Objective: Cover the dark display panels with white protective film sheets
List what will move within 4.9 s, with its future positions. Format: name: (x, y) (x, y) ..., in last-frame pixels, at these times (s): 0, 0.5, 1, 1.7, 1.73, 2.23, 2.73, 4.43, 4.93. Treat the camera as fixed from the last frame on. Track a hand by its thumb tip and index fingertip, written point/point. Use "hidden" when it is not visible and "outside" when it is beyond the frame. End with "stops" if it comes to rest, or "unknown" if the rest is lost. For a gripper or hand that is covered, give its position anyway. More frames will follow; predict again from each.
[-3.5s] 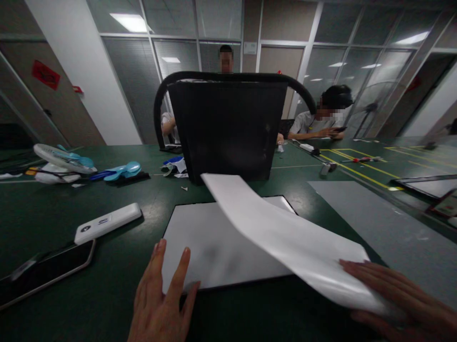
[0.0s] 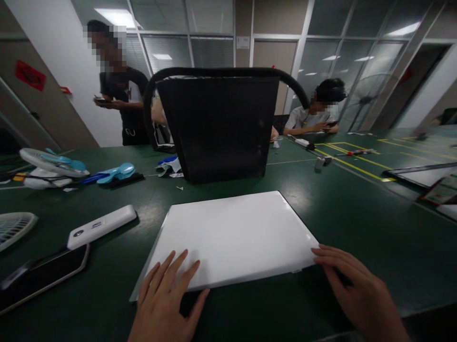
black-framed display panel: (232, 237) (232, 237) (232, 237) (232, 237) (232, 237) (232, 237) (232, 238) (290, 259) (296, 251)
glossy white sheet: (232, 237) (232, 237) (232, 237) (232, 237) (232, 237) (232, 237) (232, 238) (290, 259) (296, 251)
translucent film sheet: (228, 238) (229, 238) (230, 238) (231, 238) (231, 238) (231, 238) (232, 238) (289, 259) (295, 253)
left hand: (198, 286)/(199, 263) (199, 286)/(195, 259) (200, 287)/(188, 259) (197, 285)/(185, 261) (196, 285)/(185, 261) (195, 284)/(185, 261) (191, 283)/(178, 255) (203, 224)/(196, 213) (248, 245)/(246, 228)
right hand: (324, 266)/(314, 261) (318, 263)/(312, 256) (319, 262)/(312, 255) (313, 265)/(308, 253) (312, 266)/(307, 253) (311, 266)/(307, 253) (314, 263)/(311, 248) unknown

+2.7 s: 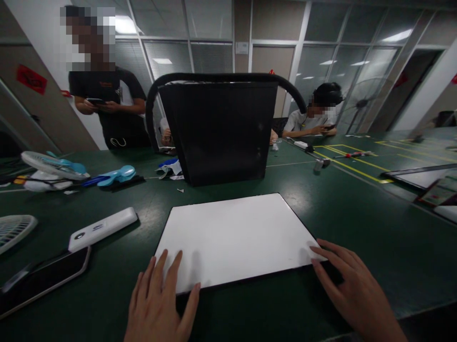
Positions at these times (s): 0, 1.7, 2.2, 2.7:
black-framed display panel: (233, 239) (290, 260) (296, 252) (314, 244)
glossy white sheet: (233, 239) (290, 260) (296, 252) (323, 236)
translucent film sheet: (233, 239) (290, 260) (295, 253) (328, 239)
left hand: (192, 286)/(179, 257) (204, 226)/(197, 215) (249, 247)/(246, 230) (285, 218)/(280, 218)

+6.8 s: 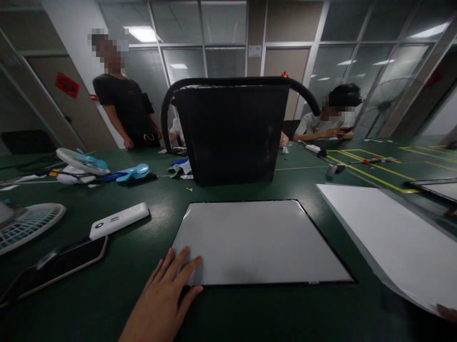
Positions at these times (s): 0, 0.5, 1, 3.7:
glossy white sheet: hidden hidden (255, 238) (244, 236)
translucent film sheet: hidden hidden (392, 238) (266, 239)
left hand: (197, 284)/(200, 260) (196, 282)/(200, 259) (193, 277)/(176, 243) (198, 281)/(203, 263)

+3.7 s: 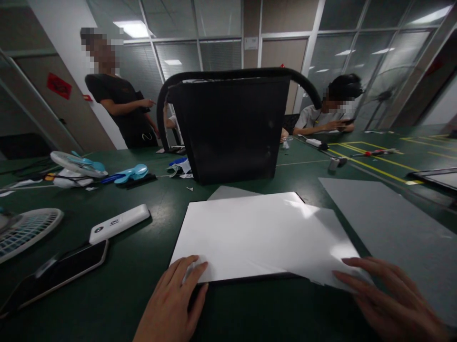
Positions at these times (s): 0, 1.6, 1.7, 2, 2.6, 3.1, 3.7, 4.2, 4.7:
translucent film sheet: (271, 237) (250, 235) (250, 235) hidden hidden hidden hidden hidden hidden
translucent film sheet: (396, 233) hidden hidden hidden (252, 242) (249, 237) stops
left hand: (203, 283)/(207, 264) (207, 286)/(208, 266) (206, 287)/(208, 265) (194, 282)/(202, 251) (199, 285)/(204, 259) (203, 284)/(203, 258) (201, 284)/(205, 259) (197, 281)/(195, 255) (196, 279)/(189, 257)

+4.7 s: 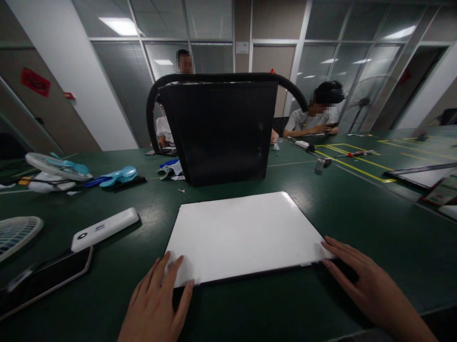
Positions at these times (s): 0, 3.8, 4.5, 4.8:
black-framed display panel: (240, 236) hidden (234, 250) (277, 255)
glossy white sheet: (240, 236) (391, 221) (392, 215) (392, 215)
right hand: (326, 266)/(320, 245) (362, 257)/(348, 238) (368, 257)/(354, 238) (372, 263)/(358, 240)

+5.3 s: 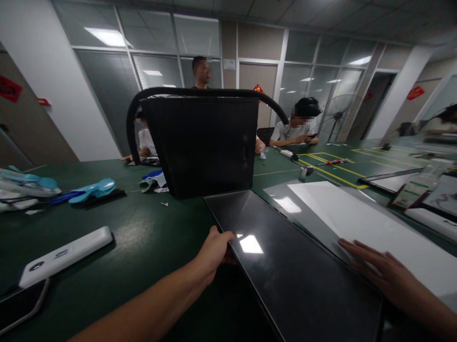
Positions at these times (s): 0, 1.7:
black-framed display panel: (282, 261) (270, 266)
left hand: (236, 225)/(236, 230) outside

